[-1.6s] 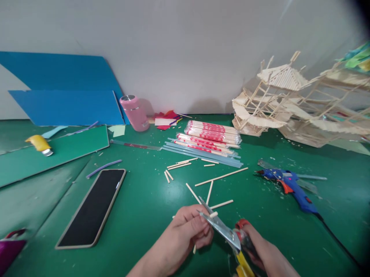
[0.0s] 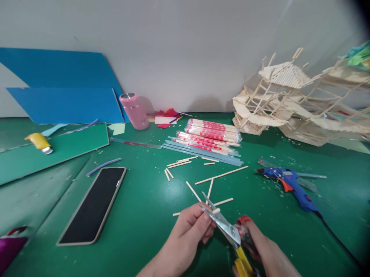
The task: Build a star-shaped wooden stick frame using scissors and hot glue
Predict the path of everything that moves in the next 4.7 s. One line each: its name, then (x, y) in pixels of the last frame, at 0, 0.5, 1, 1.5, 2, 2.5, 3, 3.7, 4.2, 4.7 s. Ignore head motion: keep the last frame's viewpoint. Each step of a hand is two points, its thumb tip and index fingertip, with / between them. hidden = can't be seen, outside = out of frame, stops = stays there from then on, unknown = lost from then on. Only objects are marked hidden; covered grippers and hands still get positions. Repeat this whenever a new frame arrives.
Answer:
scissors with red and yellow handles: (236, 238) (237, 242) (226, 223) (225, 222) (232, 229) (232, 232) (227, 224) (227, 224) (229, 226) (230, 229)
short wooden stick: (214, 212) (214, 217) (204, 203) (204, 201) (210, 207) (209, 210) (205, 204) (205, 203) (208, 207) (210, 208)
left hand: (213, 212)/(214, 229) (213, 214)/(213, 235) (203, 204)/(201, 220) (204, 203)/(206, 217) (208, 208)/(211, 223) (209, 209)/(206, 227) (203, 205)/(201, 221) (204, 203)/(201, 219) (208, 207)/(205, 222) (210, 210)/(210, 225)
right hand: (241, 270)/(232, 230) (243, 269)/(233, 231) (230, 257)/(226, 216) (230, 256)/(225, 218) (235, 262)/(229, 227) (232, 257)/(227, 225) (232, 258)/(226, 218) (234, 253)/(227, 223) (236, 259)/(228, 215) (233, 264)/(227, 218)

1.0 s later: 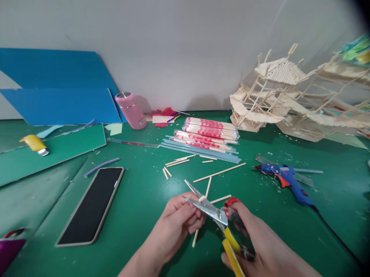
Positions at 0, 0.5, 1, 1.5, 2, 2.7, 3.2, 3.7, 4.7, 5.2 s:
scissors with red and yellow handles: (224, 219) (223, 218) (230, 226) (230, 228) (225, 221) (224, 221) (227, 223) (229, 225) (232, 227) (232, 229)
short wooden stick: (201, 200) (201, 198) (207, 204) (207, 207) (202, 201) (202, 200) (205, 204) (207, 205) (210, 206) (211, 210)
left hand: (200, 201)/(199, 217) (201, 201)/(204, 214) (205, 205)/(208, 220) (206, 206)/(204, 224) (200, 202)/(199, 218) (201, 200)/(199, 216) (205, 204)/(203, 219) (207, 207)/(207, 222) (211, 208)/(212, 226) (213, 211)/(215, 227)
right hand: (228, 252)/(224, 212) (228, 252)/(223, 214) (234, 257)/(227, 224) (231, 253)/(226, 221) (230, 253)/(224, 214) (231, 248)/(225, 220) (234, 254)/(226, 212) (232, 259)/(225, 214) (232, 258)/(229, 226) (235, 263)/(230, 216)

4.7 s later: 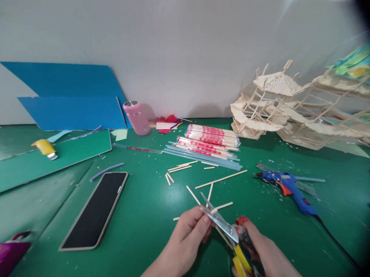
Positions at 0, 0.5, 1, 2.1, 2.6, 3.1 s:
scissors with red and yellow handles: (234, 235) (234, 237) hidden (272, 214) stops
short wooden stick: (212, 212) (213, 216) (208, 208) hidden hidden (218, 222)
left hand: (213, 214)/(214, 232) (215, 217)/(217, 233) (208, 212)/(213, 223) outside unknown
right hand: (234, 268)/(231, 235) (238, 274)/(232, 224) unknown

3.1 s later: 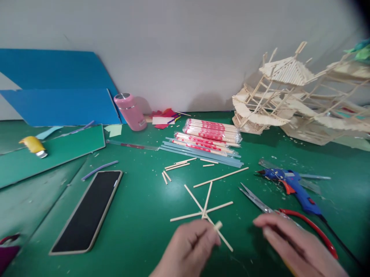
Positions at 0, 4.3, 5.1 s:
scissors with red and yellow handles: (272, 213) (237, 244) (233, 238)
short wooden stick: (217, 227) (210, 227) (207, 222)
left hand: (216, 230)/(218, 251) (212, 233)/(218, 245) (207, 230)/(212, 243)

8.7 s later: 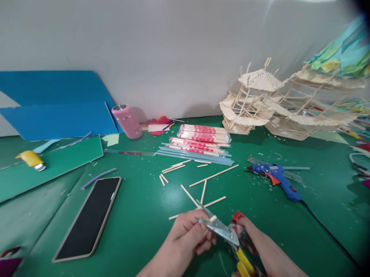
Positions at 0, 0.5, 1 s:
short wooden stick: (212, 220) (211, 212) (205, 213)
left hand: (210, 222)/(212, 243) (212, 217)/(216, 231) (202, 212)/(202, 234)

